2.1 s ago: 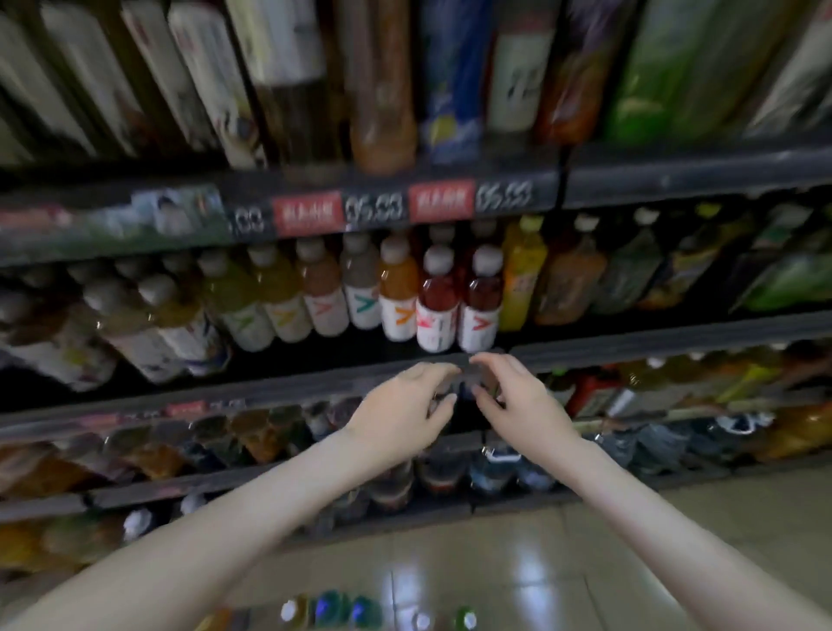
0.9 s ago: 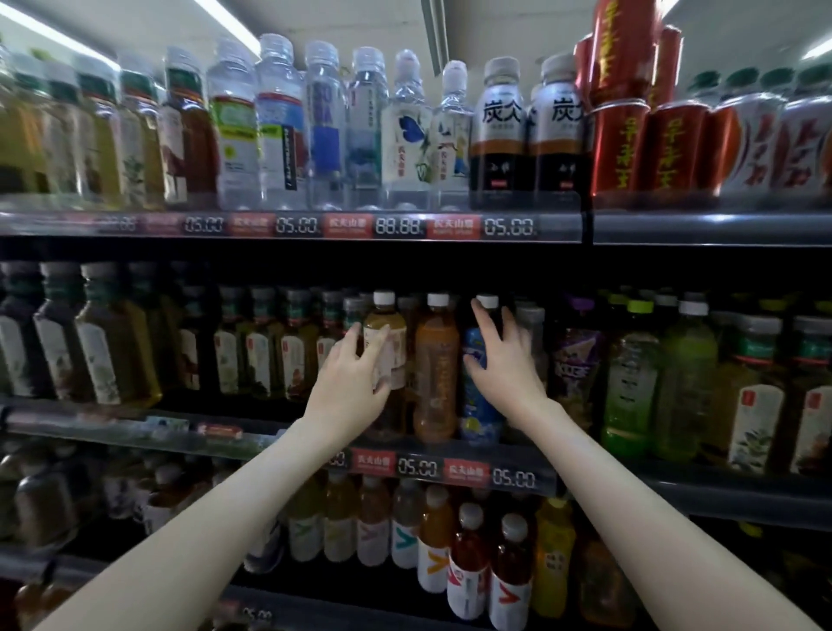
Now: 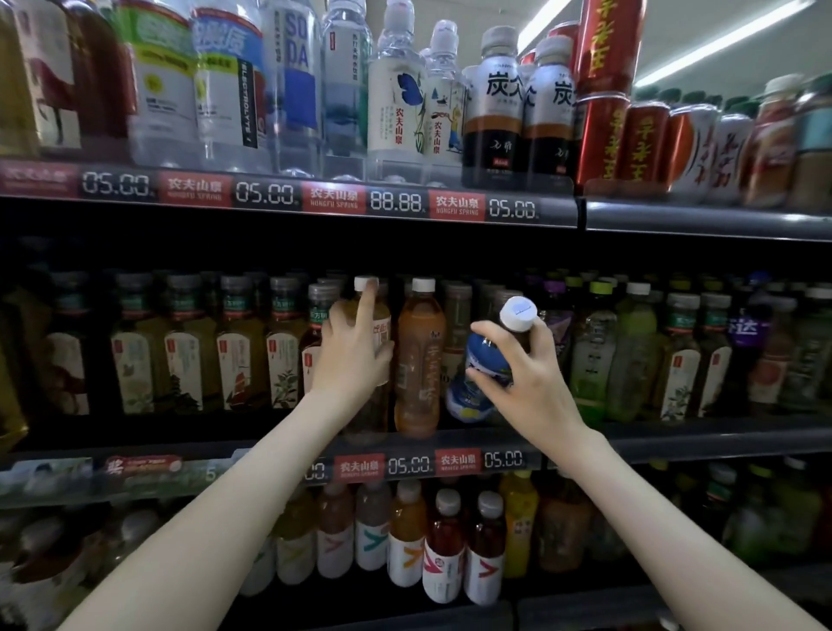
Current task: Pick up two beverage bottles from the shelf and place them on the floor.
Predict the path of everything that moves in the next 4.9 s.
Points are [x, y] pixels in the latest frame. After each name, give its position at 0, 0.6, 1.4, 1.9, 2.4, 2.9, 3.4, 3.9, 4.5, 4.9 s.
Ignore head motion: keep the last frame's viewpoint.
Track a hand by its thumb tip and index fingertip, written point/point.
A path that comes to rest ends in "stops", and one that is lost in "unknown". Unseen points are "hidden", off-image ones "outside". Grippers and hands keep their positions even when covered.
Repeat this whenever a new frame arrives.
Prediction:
amber drink bottle with cream label: [370, 351] [382, 363] outside outside outside outside stops
blue-label iced tea bottle: [489, 364] [508, 421] outside outside outside outside stops
left hand: [389, 339]/[368, 276] [400, 366]/[383, 304] outside outside outside outside outside [376, 435]/[373, 421] [336, 347]/[322, 285] [356, 344]/[343, 280]
right hand: [472, 372]/[475, 327] [487, 422]/[486, 369] outside outside outside outside outside/[538, 615] [460, 398]/[462, 366] [396, 335]/[434, 269] [408, 340]/[440, 293]

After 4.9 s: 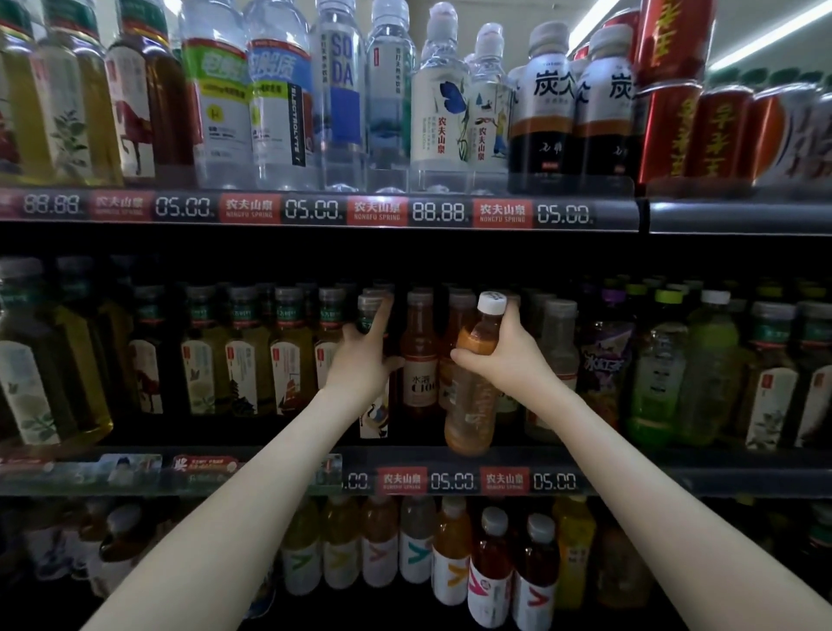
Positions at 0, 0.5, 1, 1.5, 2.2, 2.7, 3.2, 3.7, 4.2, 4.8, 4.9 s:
orange drink bottle with white cap: [476, 377] [503, 364] [552, 570] outside outside outside stops
left hand: [399, 355]/[386, 291] [450, 390]/[424, 321] outside/[542, 544] outside outside outside outside outside outside outside outside
right hand: [451, 352]/[484, 303] [482, 339]/[525, 301] [557, 512]/[566, 501] outside outside outside outside outside outside outside outside

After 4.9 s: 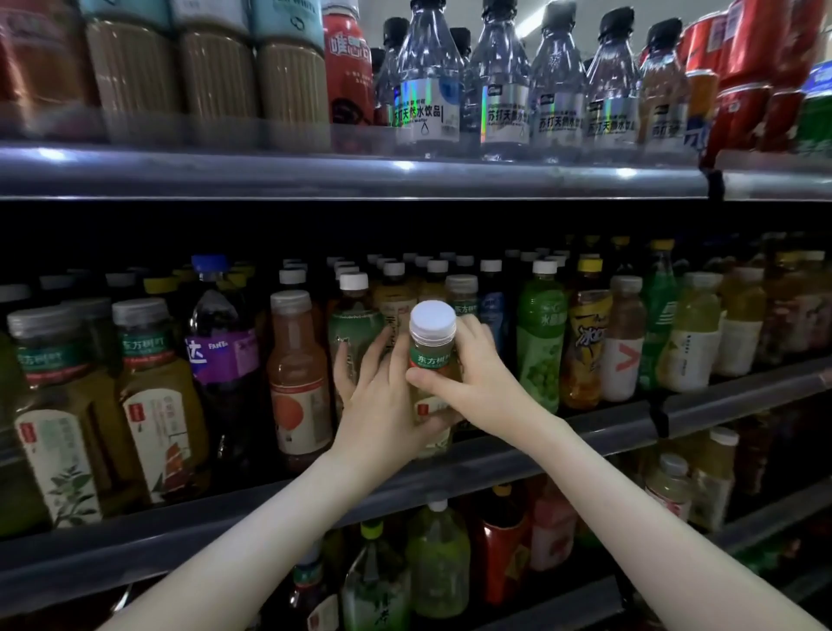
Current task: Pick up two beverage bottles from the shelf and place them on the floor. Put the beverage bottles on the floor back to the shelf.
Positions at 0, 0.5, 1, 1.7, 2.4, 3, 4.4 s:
tea bottle with butterfly and flower label: [432, 380] [437, 348] [306, 473] hidden hidden hidden hidden
tea bottle with pagoda label: [463, 306] [471, 359] [482, 357] hidden hidden hidden hidden
left hand: [459, 406]/[413, 323] [477, 381]/[432, 317] [370, 480]/[293, 416] unknown
right hand: [408, 373]/[421, 329] [472, 322]/[486, 288] [459, 328]/[475, 302] unknown

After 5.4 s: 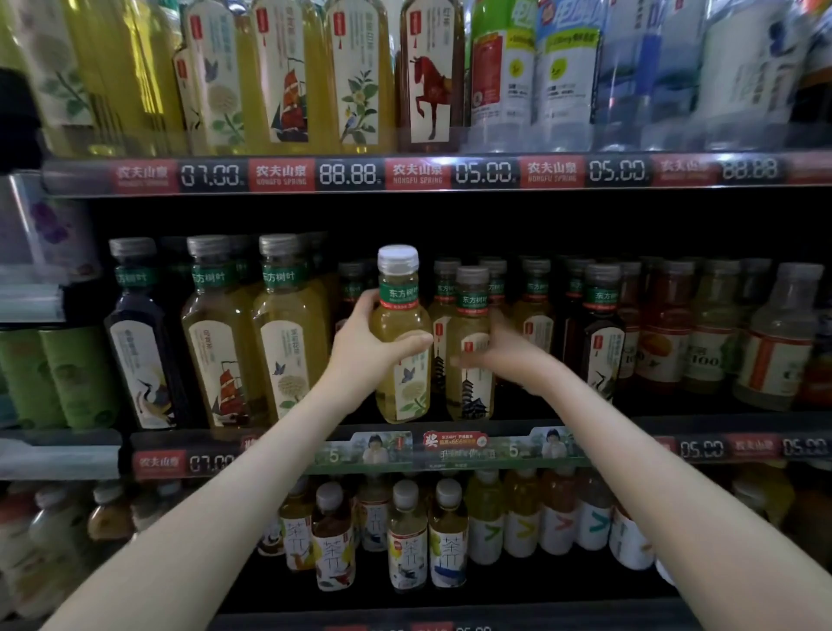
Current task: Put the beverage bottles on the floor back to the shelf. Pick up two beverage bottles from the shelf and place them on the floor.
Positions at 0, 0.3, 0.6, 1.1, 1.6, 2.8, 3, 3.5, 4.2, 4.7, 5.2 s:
tea bottle with butterfly and flower label: [400, 338] [407, 343] [402, 342] [395, 344] [431, 350] hidden hidden hidden hidden hidden hidden
tea bottle with pagoda label: [471, 346] [459, 344] [451, 341] [444, 341] [480, 351] hidden hidden hidden hidden hidden hidden
purple-capped iced tea bottle: hidden hidden hidden hidden [816, 328] [816, 328] [824, 329] outside outside outside outside
left hand: [430, 339]/[395, 293] [432, 340]/[405, 304] [423, 331]/[387, 294] [412, 336]/[376, 296] [651, 407]/[634, 348] outside outside outside outside outside outside
right hand: [446, 358]/[467, 312] [442, 369]/[467, 317] [431, 366]/[463, 318] [441, 357]/[453, 329] [730, 398]/[736, 351] outside outside outside outside outside outside

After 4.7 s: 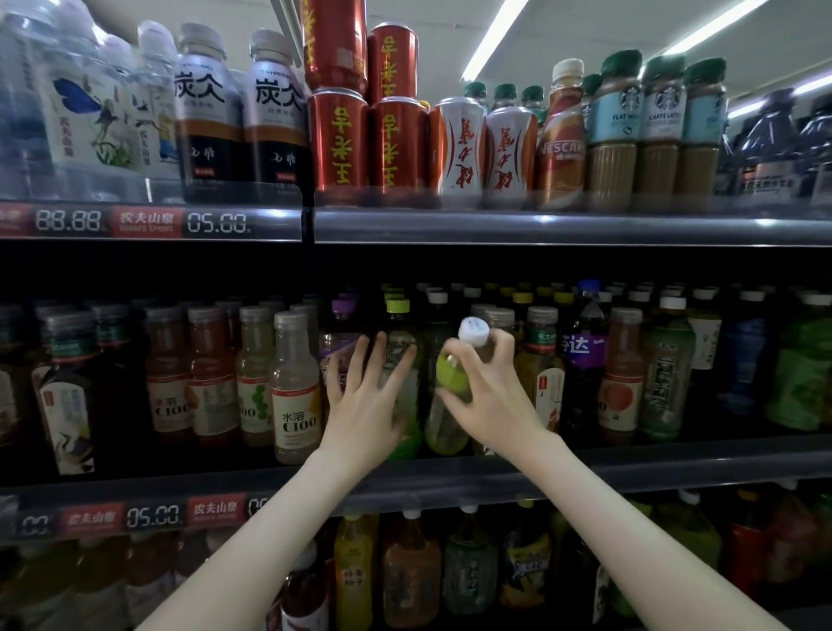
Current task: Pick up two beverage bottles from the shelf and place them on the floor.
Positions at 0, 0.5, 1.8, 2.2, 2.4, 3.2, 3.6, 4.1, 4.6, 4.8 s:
lime-green drink bottle with white cap: [456, 386] [466, 397] [648, 462] [638, 453] [646, 466] outside outside outside outside outside
tea bottle with leafy branch label: [501, 377] [501, 377] [496, 386] [508, 355] [528, 372] outside outside outside outside outside
left hand: [399, 418]/[407, 347] [450, 431]/[433, 359] [516, 336]/[491, 312] [525, 305]/[501, 277] [537, 317]/[525, 288] outside outside outside outside outside
right hand: [443, 395]/[448, 349] [447, 414]/[449, 380] [619, 426]/[640, 389] [611, 414]/[634, 380] [618, 431]/[640, 401] outside outside outside outside outside

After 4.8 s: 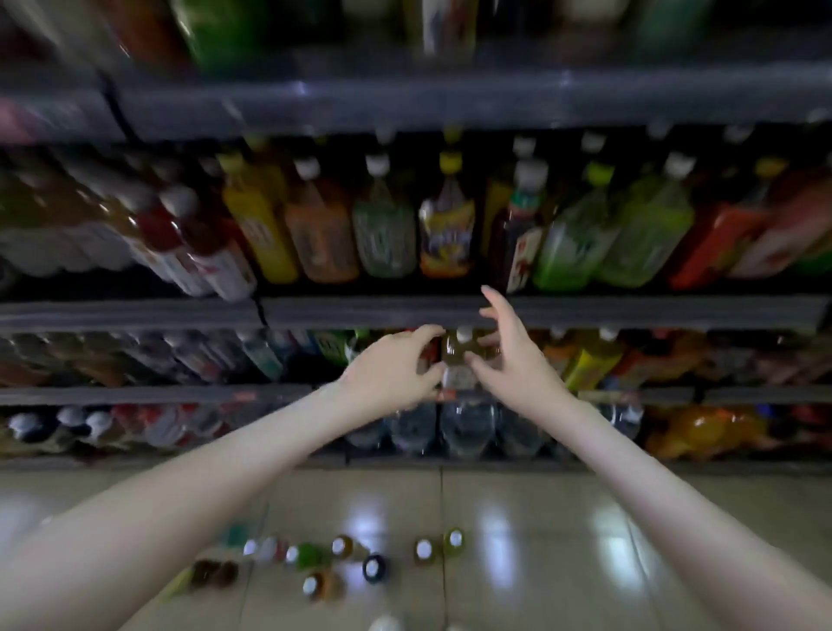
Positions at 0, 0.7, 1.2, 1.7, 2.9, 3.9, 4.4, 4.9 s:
pale yellow C100 bottle: hidden outside outside outside [599, 298] [500, 529] [490, 558] outside
tea bottle with red sailboat label: outside outside outside outside [744, 295] [560, 528] [569, 504] [387, 465]
left hand: [446, 352]/[446, 313] outside outside outside [631, 323]/[659, 227] [484, 539]/[506, 525] [560, 539]/[552, 489] [404, 530]/[390, 437]
right hand: [466, 342]/[481, 276] outside outside outside [681, 314]/[715, 231] [546, 531]/[553, 509] [551, 511]/[557, 479] [357, 488]/[394, 402]

